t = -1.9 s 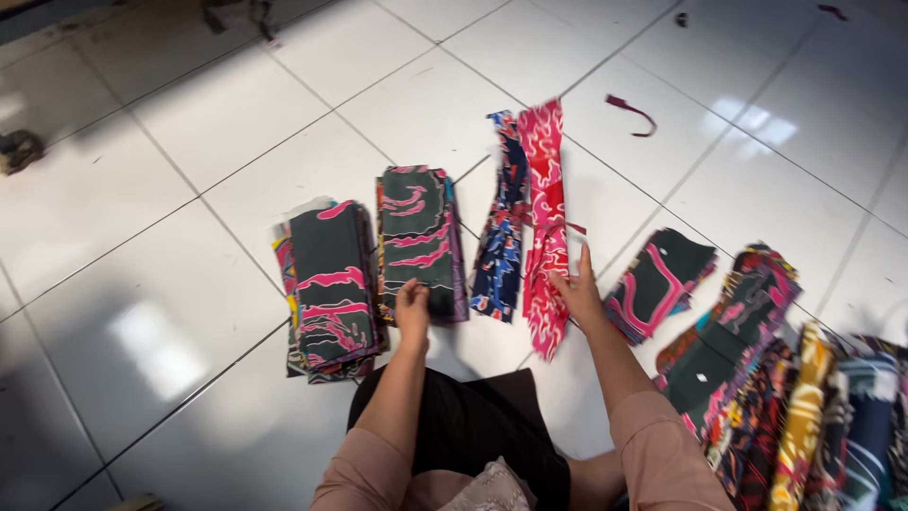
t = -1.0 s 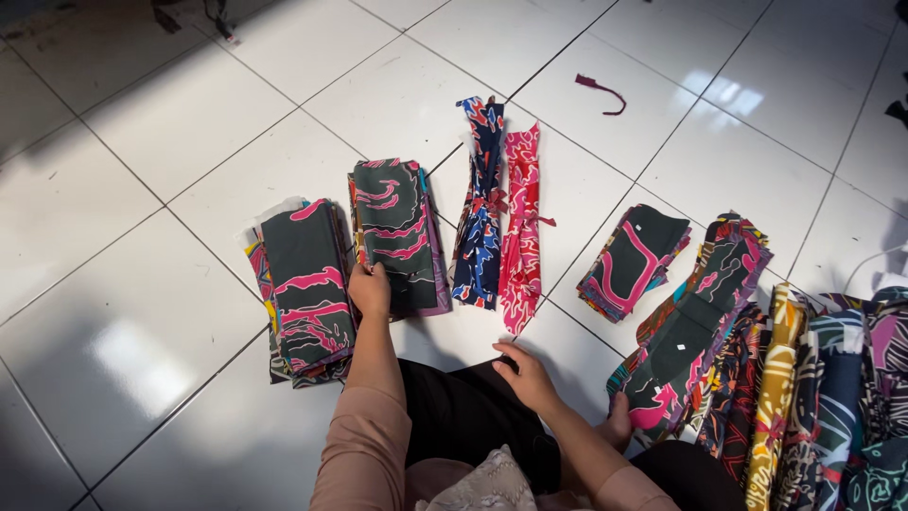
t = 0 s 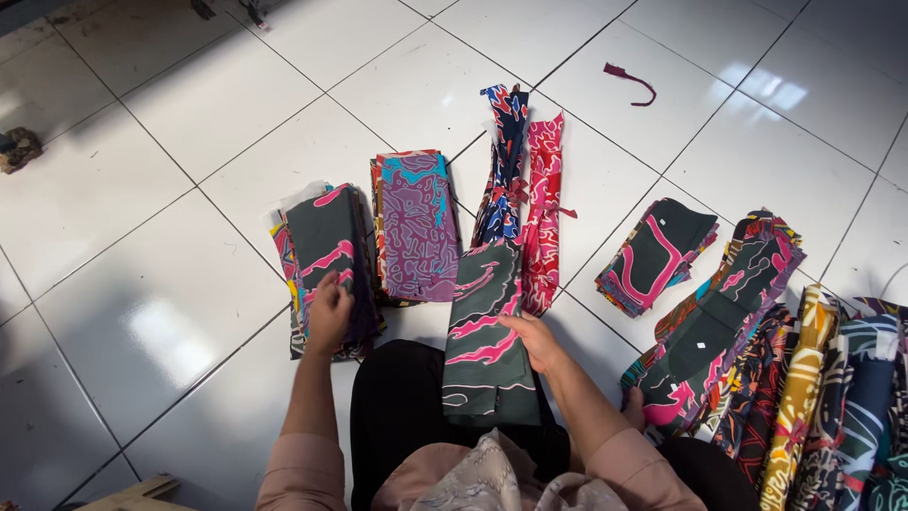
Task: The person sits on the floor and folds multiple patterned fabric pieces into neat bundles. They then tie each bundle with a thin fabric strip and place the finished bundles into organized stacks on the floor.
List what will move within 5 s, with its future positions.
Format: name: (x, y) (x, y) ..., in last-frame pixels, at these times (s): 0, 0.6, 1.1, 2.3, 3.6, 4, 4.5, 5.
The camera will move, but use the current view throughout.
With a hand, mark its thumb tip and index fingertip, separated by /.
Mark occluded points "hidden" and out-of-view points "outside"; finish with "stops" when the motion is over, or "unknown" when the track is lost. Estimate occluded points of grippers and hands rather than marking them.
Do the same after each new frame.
dark green and pink fabric panel: (487, 335) (608, 330) (637, 393) hidden hidden hidden hidden hidden
dark green and pink fabric panel: (324, 255) (549, 396) outside (542, 323) (565, 291) stops
small dark green and pink fabric piece: (658, 253) (658, 253) (658, 253) (669, 249) (557, 324) (550, 315) stops
long dark green and pink fabric piece: (717, 324) (717, 324) (717, 324) (717, 324) (717, 324) (717, 330) (725, 329) (746, 322)
left hand: (349, 295)/(345, 297) (532, 374)/(531, 368) (655, 437)/(660, 411) (520, 314)/(511, 302) (567, 323)/(563, 302) (633, 376)/(635, 371) (648, 383)/(636, 382) (675, 355)/(680, 367)
right hand: (503, 317)/(493, 309) (571, 381)/(564, 357) outside/(713, 490) (646, 270)/(651, 258) (681, 391)/(692, 382) (679, 401)/(683, 401) (672, 395)/(673, 393) (708, 390)/(705, 384)

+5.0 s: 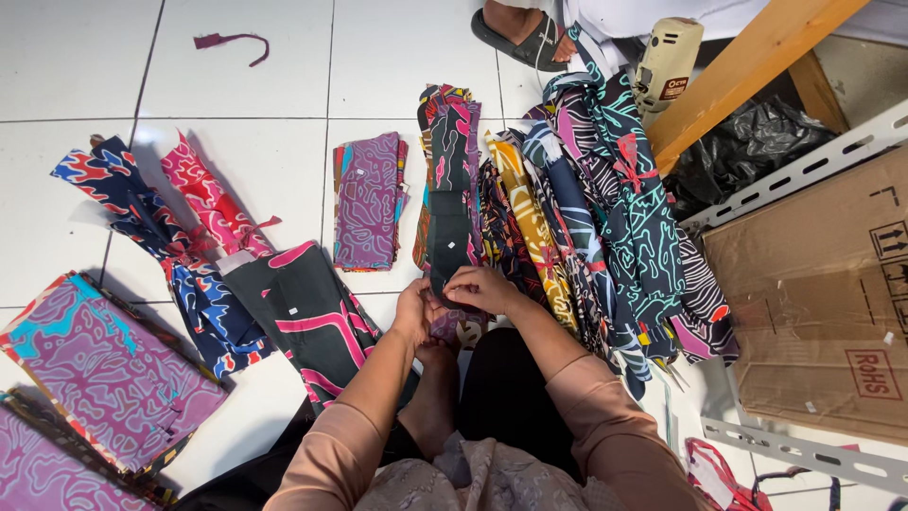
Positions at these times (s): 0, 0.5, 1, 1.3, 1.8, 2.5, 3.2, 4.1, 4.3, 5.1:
dark green and pink fabric panel: (301, 312) (301, 312) (301, 312) (301, 312) (311, 331) stops
long dark green and pink fabric piece: (450, 210) (454, 236) (357, 388) (304, 314) (320, 336) (301, 334) stops
left hand: (428, 279)/(441, 282) (457, 307)/(454, 286) (313, 337)/(308, 317) (258, 305)/(243, 293) (302, 341)/(264, 345) (323, 352)/(282, 352) (321, 346)/(275, 344) stops
right hand: (451, 298)/(450, 292) (451, 231)/(448, 220) (369, 428)/(357, 399) (329, 371)/(322, 355) (352, 362)/(370, 317) (472, 221)/(472, 227) (482, 228)/(492, 217) (503, 241)/(503, 230) (501, 238)/(498, 230) (491, 199)/(491, 198)

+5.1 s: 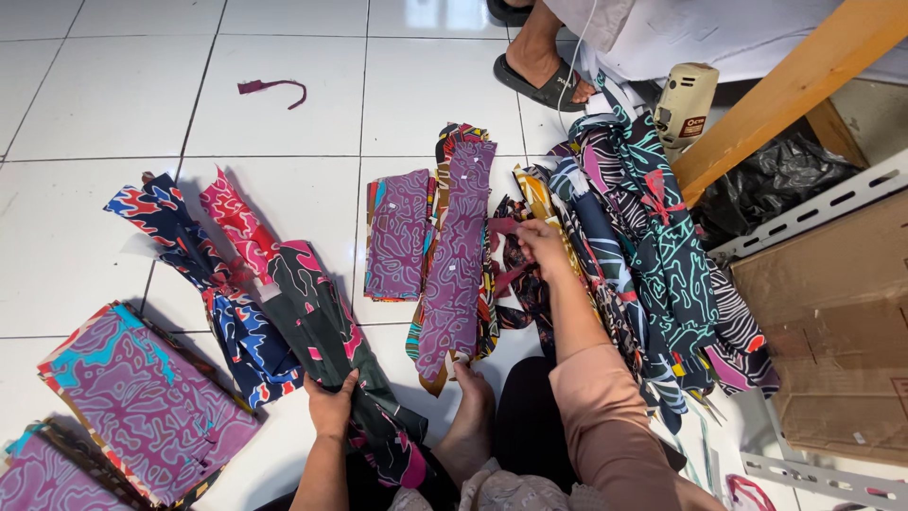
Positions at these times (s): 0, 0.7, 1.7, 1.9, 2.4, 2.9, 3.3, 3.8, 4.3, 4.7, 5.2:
dark green and pink fabric panel: (340, 355) (374, 362) (374, 362) (374, 362) (374, 362) (374, 362) (374, 362) (374, 362) (374, 362) (372, 367) hidden
long dark green and pink fabric piece: (335, 355) (343, 364) (343, 364) (343, 364) (343, 364) (343, 364) (343, 364) (343, 364) (343, 364) (349, 376) (325, 383)
thin red fabric strip: hidden hidden (481, 412) (477, 390) (489, 364) (524, 327) (511, 325) (507, 332) (523, 442) (564, 413) (564, 413)
bunch of red fabric strips: (511, 248) (501, 259) (478, 440) (484, 390) (497, 360) (536, 320) (527, 307) (560, 305) stops
left hand: (355, 372)/(307, 369) (388, 422)/(377, 403) (494, 457)/(487, 450) (470, 429)/(474, 446) (482, 389)/(480, 402) (531, 335)/(516, 341) (513, 345)/(497, 344) (506, 367)/(506, 360) (453, 460)/(448, 439) (333, 396)/(317, 396) (316, 373)/(300, 374)
right hand: (521, 230)/(520, 229) (497, 265)/(501, 264) (509, 447)/(493, 435) (492, 427)/(489, 424) (513, 397)/(524, 391) (564, 318)/(561, 313) (565, 297)/(551, 288) (531, 342)/(505, 305) (597, 450)/(579, 410) (370, 387)/(392, 358) (341, 418)/(333, 390)

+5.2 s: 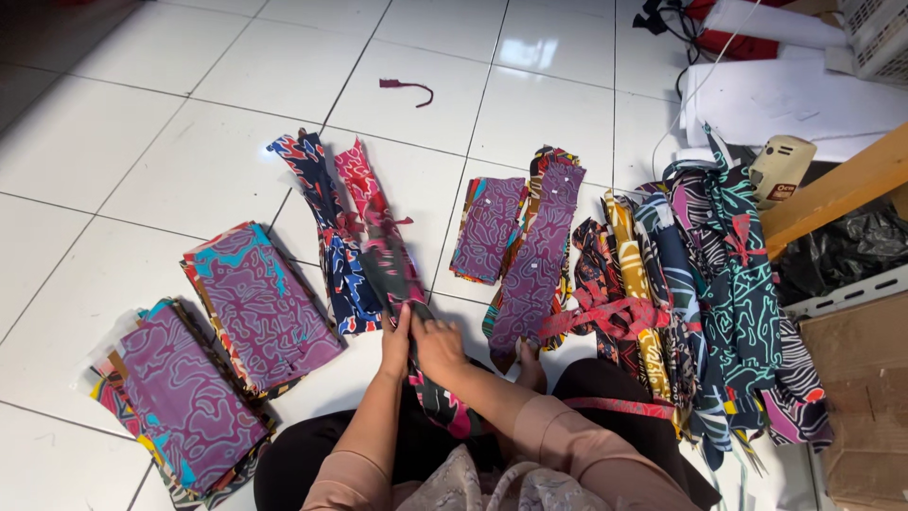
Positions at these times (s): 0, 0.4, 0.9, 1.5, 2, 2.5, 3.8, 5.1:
long dark green and pink fabric piece: (411, 315) (404, 310) (532, 363) (650, 417) (651, 422) (648, 434) (632, 415) (663, 416)
thin red fabric strip: (603, 405) (603, 405) (603, 405) (645, 383) (562, 409) (560, 372) (595, 383) (622, 384)
left hand: (406, 305)/(388, 306) (402, 304)/(394, 294) (511, 328)/(498, 303) (655, 435)/(637, 378) (638, 435)/(614, 371) (568, 366)/(557, 366) (612, 398)/(607, 383) (650, 407)/(648, 404)
right hand: (420, 347)/(419, 322) (439, 356)/(439, 309) (604, 500)/(610, 447) (720, 415)/(708, 439) (638, 395)/(634, 388) (619, 411)/(617, 404) (629, 395)/(626, 391) (657, 403)/(656, 407)

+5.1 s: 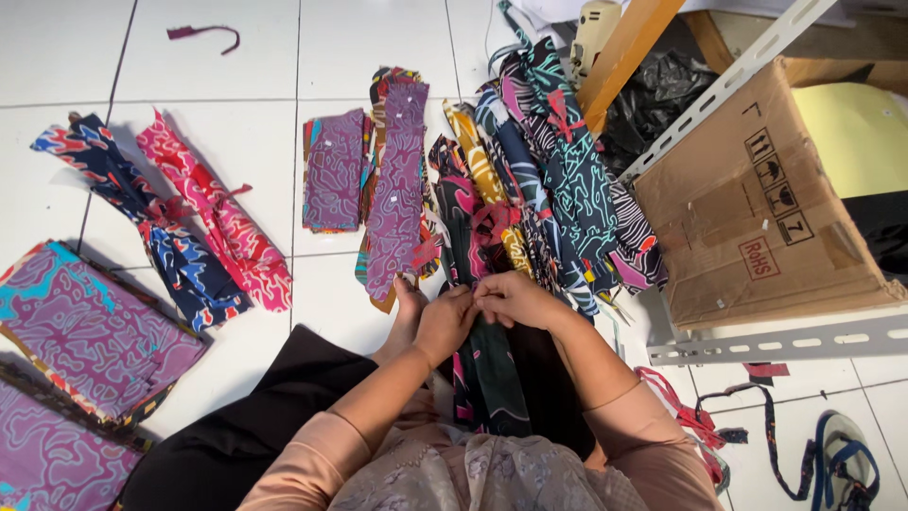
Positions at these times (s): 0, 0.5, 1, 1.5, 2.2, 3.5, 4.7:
long dark green and pink fabric piece: (485, 315) (483, 314) (482, 315) (479, 316) (462, 312) (199, 232) (199, 224)
thin red fabric strip: (472, 298) (464, 297) (459, 277) (476, 285) (460, 293) (188, 216) (189, 206)
purple and turquoise fabric panel: (96, 329) (96, 329) (96, 329) (96, 329) (96, 329) (83, 331) (260, 349)
purple and turquoise fabric panel: (54, 447) (54, 447) (54, 447) (54, 447) (54, 447) (54, 447) outside
left hand: (477, 311)/(477, 309) (464, 303)/(468, 302) (463, 303)/(437, 249) (467, 310)/(468, 303) (429, 313)/(432, 315) (73, 368)/(44, 391) outside
right hand: (480, 305)/(480, 310) (481, 297)/(477, 295) (481, 305)/(474, 296) (484, 300)/(478, 303) (476, 324)/(488, 323) (240, 303)/(226, 271) (246, 316)/(236, 328)

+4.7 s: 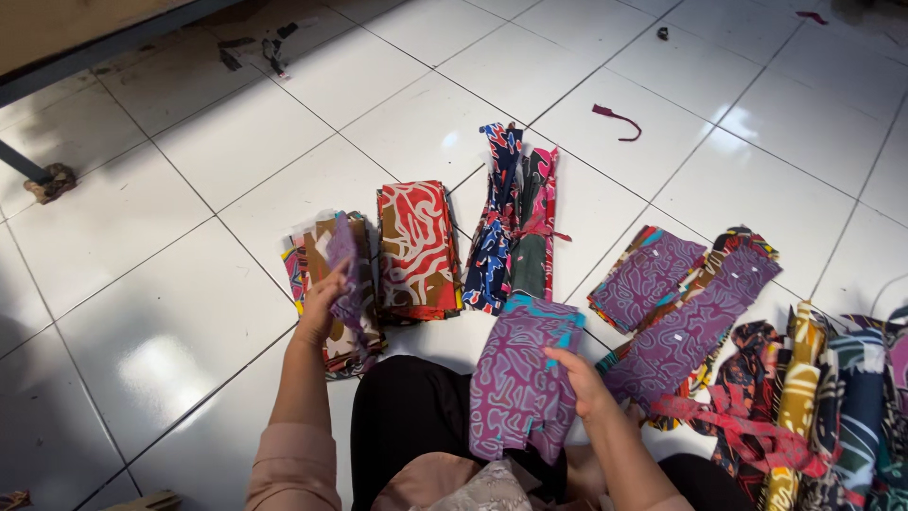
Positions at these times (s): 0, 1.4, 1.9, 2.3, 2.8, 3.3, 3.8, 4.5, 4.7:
bunch of red fabric strips: (745, 433) (697, 417) (794, 445) stops
purple and turquoise fabric panel: (525, 376) outside (614, 454) (614, 454) (614, 454) (614, 454) outside (547, 332) (520, 325)
purple and turquoise fabric panel: (345, 281) outside (621, 450) (621, 450) (621, 450) (621, 450) outside (539, 327) (516, 319)
small purple patterned fabric piece: (645, 278) (645, 278) (645, 285) (637, 282) (632, 346) (732, 469) outside (539, 336) (518, 323)
left hand: (342, 285)/(348, 285) (607, 450)/(602, 440) (579, 423)/(580, 423) (574, 413)/(576, 412) (609, 287)/(622, 301) (719, 471)/(726, 460) (650, 510)/outside (537, 336)/(539, 318) (499, 324)/(491, 308)
right hand: (548, 350)/(530, 349) (735, 425)/(739, 419) (628, 314)/(629, 306) (637, 304)/(659, 307) (669, 334)/(665, 317) outside/(808, 469) outside (649, 395)/(641, 395) (657, 380)/(663, 379)

